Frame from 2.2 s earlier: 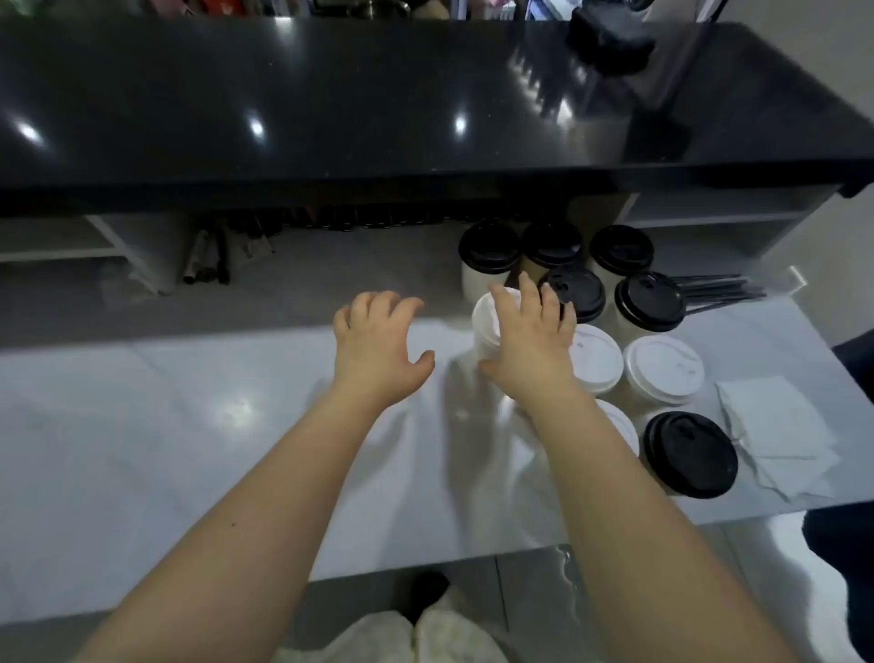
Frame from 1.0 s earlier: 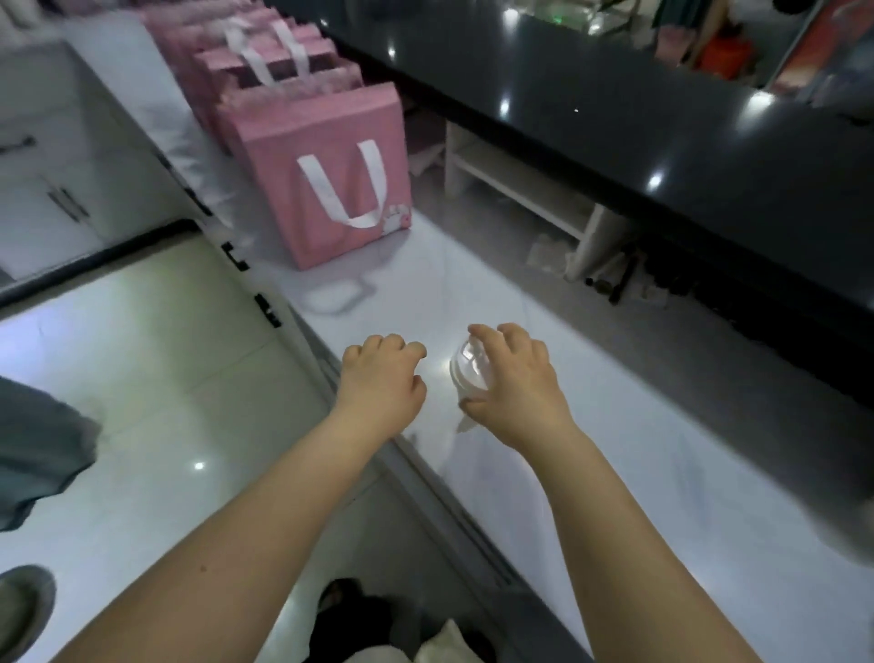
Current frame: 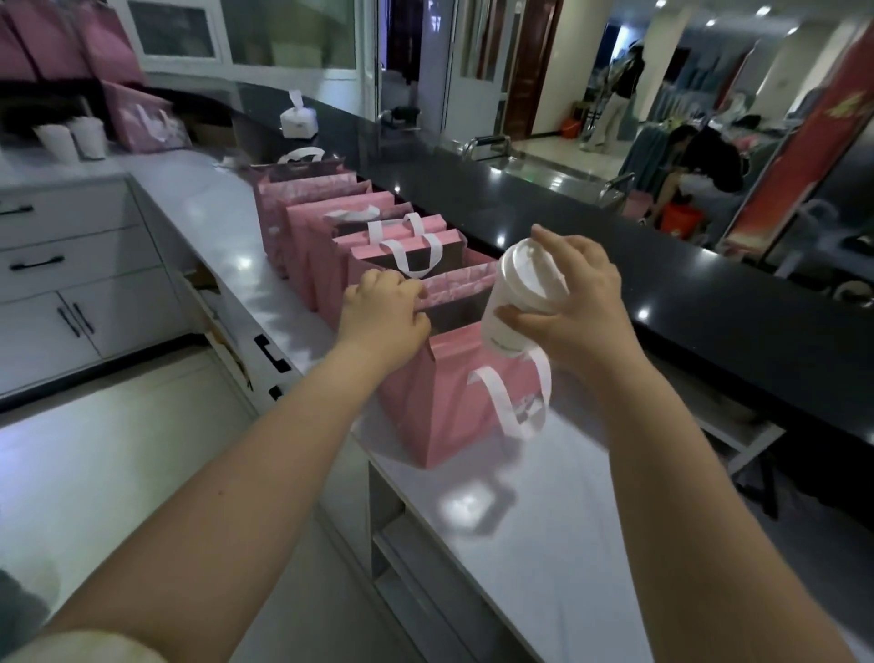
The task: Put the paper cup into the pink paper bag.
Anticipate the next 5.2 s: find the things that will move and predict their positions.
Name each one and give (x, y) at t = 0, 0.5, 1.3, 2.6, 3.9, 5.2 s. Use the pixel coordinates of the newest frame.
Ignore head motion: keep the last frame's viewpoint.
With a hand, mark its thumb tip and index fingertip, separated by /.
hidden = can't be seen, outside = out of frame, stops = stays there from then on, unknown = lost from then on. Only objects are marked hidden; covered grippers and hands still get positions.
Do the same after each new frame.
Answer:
white paper cup with white lid: (523, 294) (502, 253) (548, 273) hidden outside outside
pink paper bag with white handles: (457, 376) (460, 388) (469, 384) outside outside outside
left hand: (417, 311)/(416, 293) (453, 295)/(457, 279) (522, 301)/(531, 300) outside outside outside
right hand: (500, 310)/(535, 225) (485, 264)/(518, 201) (528, 287)/(584, 227) unknown

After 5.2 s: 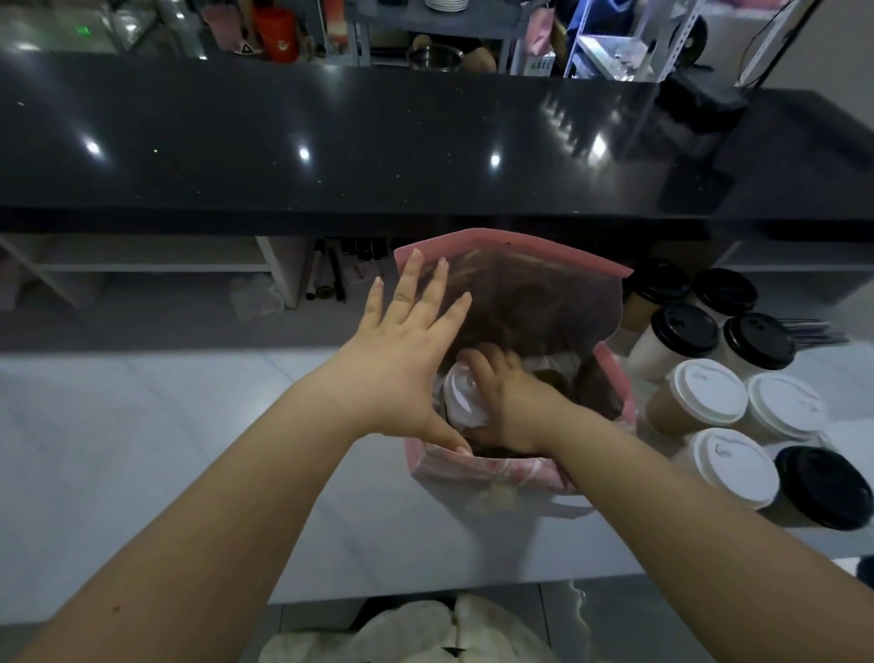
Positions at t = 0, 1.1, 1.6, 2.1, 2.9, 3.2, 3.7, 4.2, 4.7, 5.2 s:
white paper cup with white lid: (464, 396) (440, 396) stops
pink paper bag with white handles: (516, 369) (502, 380) (498, 374) (498, 374) (498, 374) (498, 374) (498, 374) (498, 374) (498, 374) (500, 391)
white paper cup with black lid: (656, 280) (656, 280) (656, 280) (656, 280) (656, 280) (653, 283) (621, 298) (677, 297) (814, 222) (693, 266)
left hand: (464, 442)/(467, 286) (454, 371)/(448, 273) (508, 294)/(519, 273) (685, 352)/(693, 329) (666, 342)/(662, 318) (627, 330)/(623, 295) (581, 319)/(580, 286) (587, 304)/(591, 273) (652, 240)/(660, 208) (495, 328)/(494, 284)
right hand: (463, 431)/(459, 351) (436, 381)/(418, 338) (539, 324)/(518, 275) (740, 375)/(732, 336) (726, 359)/(716, 320) (651, 320)/(632, 274) (595, 317)/(581, 268) (636, 328)/(621, 270) (721, 258)/(725, 176) (589, 312)/(570, 203)

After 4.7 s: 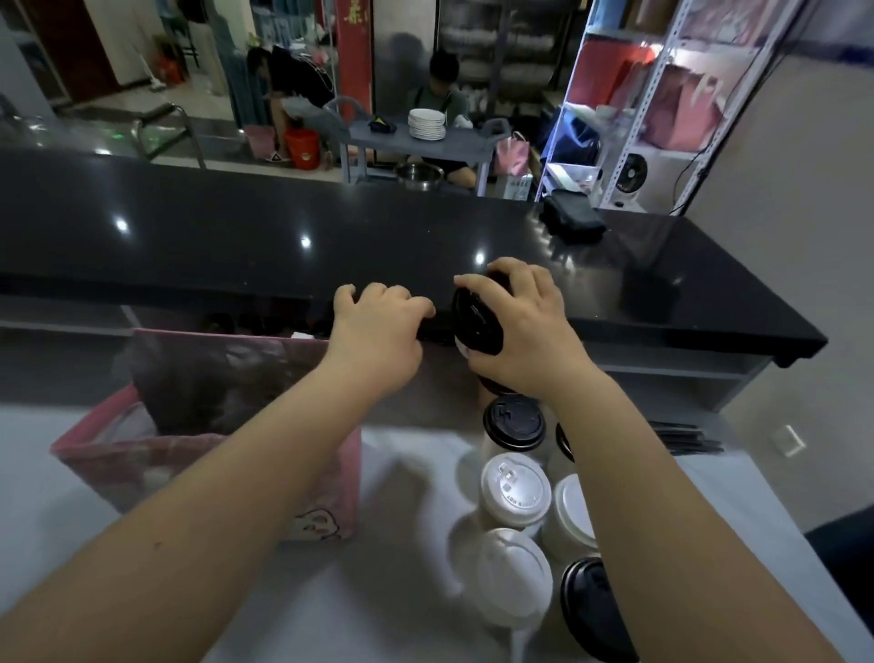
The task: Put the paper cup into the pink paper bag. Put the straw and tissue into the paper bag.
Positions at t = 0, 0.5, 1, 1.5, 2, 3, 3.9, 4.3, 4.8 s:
pink paper bag with white handles: (212, 437) (231, 462) (225, 463) (255, 459) (250, 455) (272, 450) (284, 454) (292, 461) (268, 452)
white paper cup with black lid: (479, 321) (196, 343) (129, 393) (195, 415) (188, 445) (158, 466) (135, 474) (135, 474) hidden
left hand: (415, 330)/(430, 302) (234, 399)/(245, 359) (208, 441)/(232, 338) (217, 496)/(243, 361) (177, 504)/(217, 354) (175, 518)/(208, 351) (169, 516)/(201, 355) (196, 449)/(208, 343) (321, 443)/(331, 392)
right hand: (470, 350)/(465, 279) (247, 386)/(215, 289) (196, 423)/(198, 340) (274, 436)/(258, 377) (266, 476)/(255, 405) (255, 500)/(245, 422) (217, 486)/(254, 424) (221, 427)/(233, 374) (361, 466)/(356, 421)

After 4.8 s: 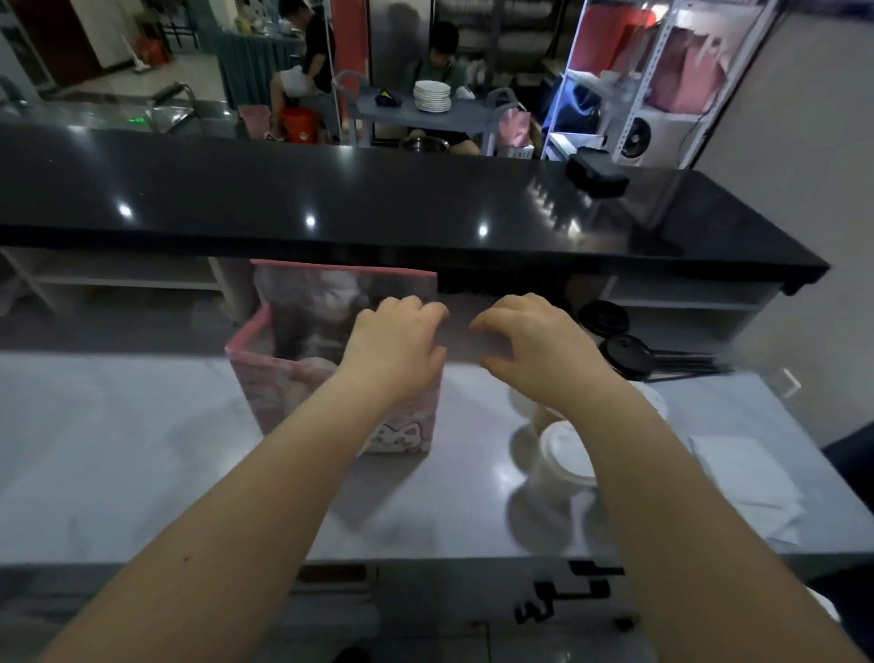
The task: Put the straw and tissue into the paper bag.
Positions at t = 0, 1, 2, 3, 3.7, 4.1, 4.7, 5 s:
thin black wrapped straws: hidden hidden (687, 357) (711, 339) (708, 312) (608, 413) (391, 590) (360, 435)
left hand: (444, 340)/(443, 303) (724, 413)/(717, 389) (683, 364)/(668, 354) (700, 343)/(680, 327) (725, 331)/(675, 299) (623, 435)/(562, 407) (345, 638)/(287, 586) (247, 512)/(212, 472)
right hand: (481, 353)/(470, 322) (759, 431)/(751, 409) (698, 363)/(687, 360) (730, 345)/(717, 336) (717, 313)/(712, 311) (625, 403)/(622, 395) (440, 540)/(443, 528) (419, 421)/(408, 411)

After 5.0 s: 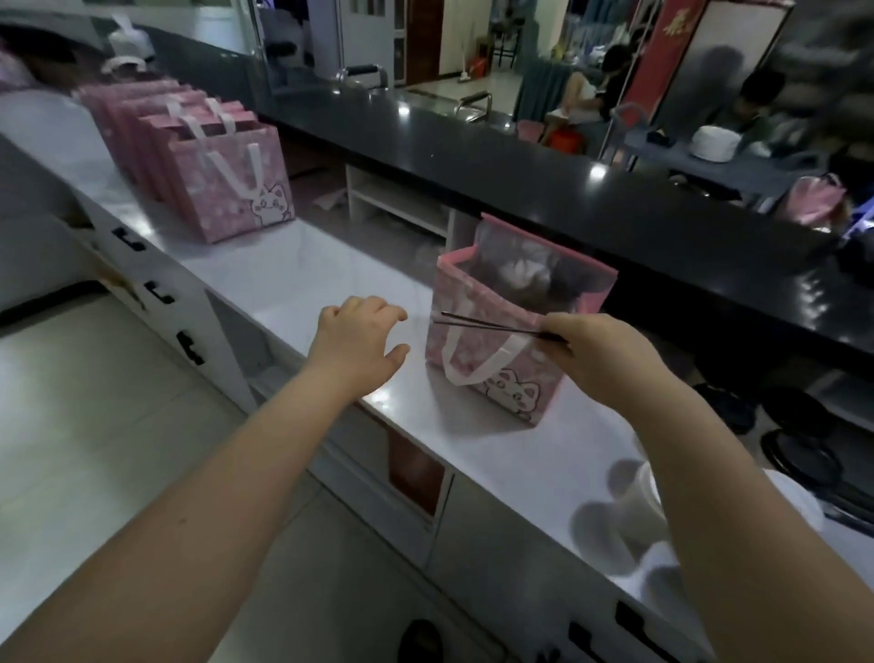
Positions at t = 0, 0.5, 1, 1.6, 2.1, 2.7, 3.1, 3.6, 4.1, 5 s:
thin black wrapped straws: (494, 327) (507, 216) (521, 253) hidden hidden hidden hidden hidden hidden hidden
left hand: (407, 343)/(400, 312) (447, 244)/(443, 223) (488, 256)/(494, 248) (474, 258)/(478, 237) (541, 277)/(560, 260) (701, 432)/(717, 427) (815, 568)/(829, 575) outside outside outside
right hand: (539, 343)/(534, 335) (519, 241)/(517, 243) (542, 275)/(540, 275) (550, 276)/(551, 262) (579, 289)/(575, 280) (759, 478)/(769, 465) (849, 625)/(853, 607) outside outside outside

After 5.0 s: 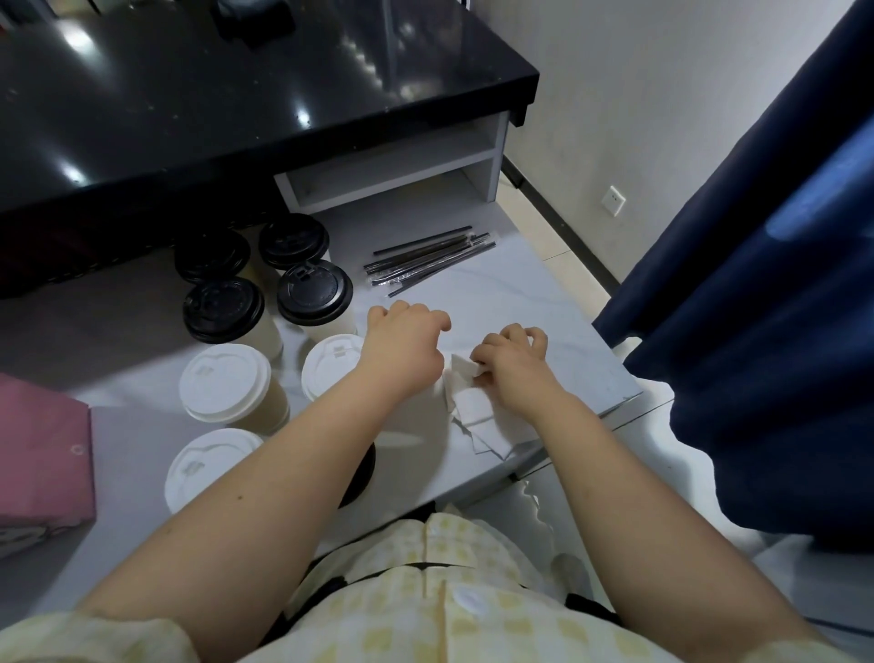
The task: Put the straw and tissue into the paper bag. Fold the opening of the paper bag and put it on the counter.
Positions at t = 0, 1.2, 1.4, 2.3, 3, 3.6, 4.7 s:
pink paper bag with white handles: (41, 458) (41, 458) (41, 458) (41, 458) (41, 458) outside outside
white tissue: (472, 387) (412, 273) (302, 234) outside outside outside hidden
left hand: (425, 343)/(446, 319) (346, 258)/(357, 222) (229, 227)/(232, 182) outside outside outside outside
right hand: (480, 367)/(478, 366) (435, 244)/(417, 231) (335, 200)/(306, 188) outside outside outside outside

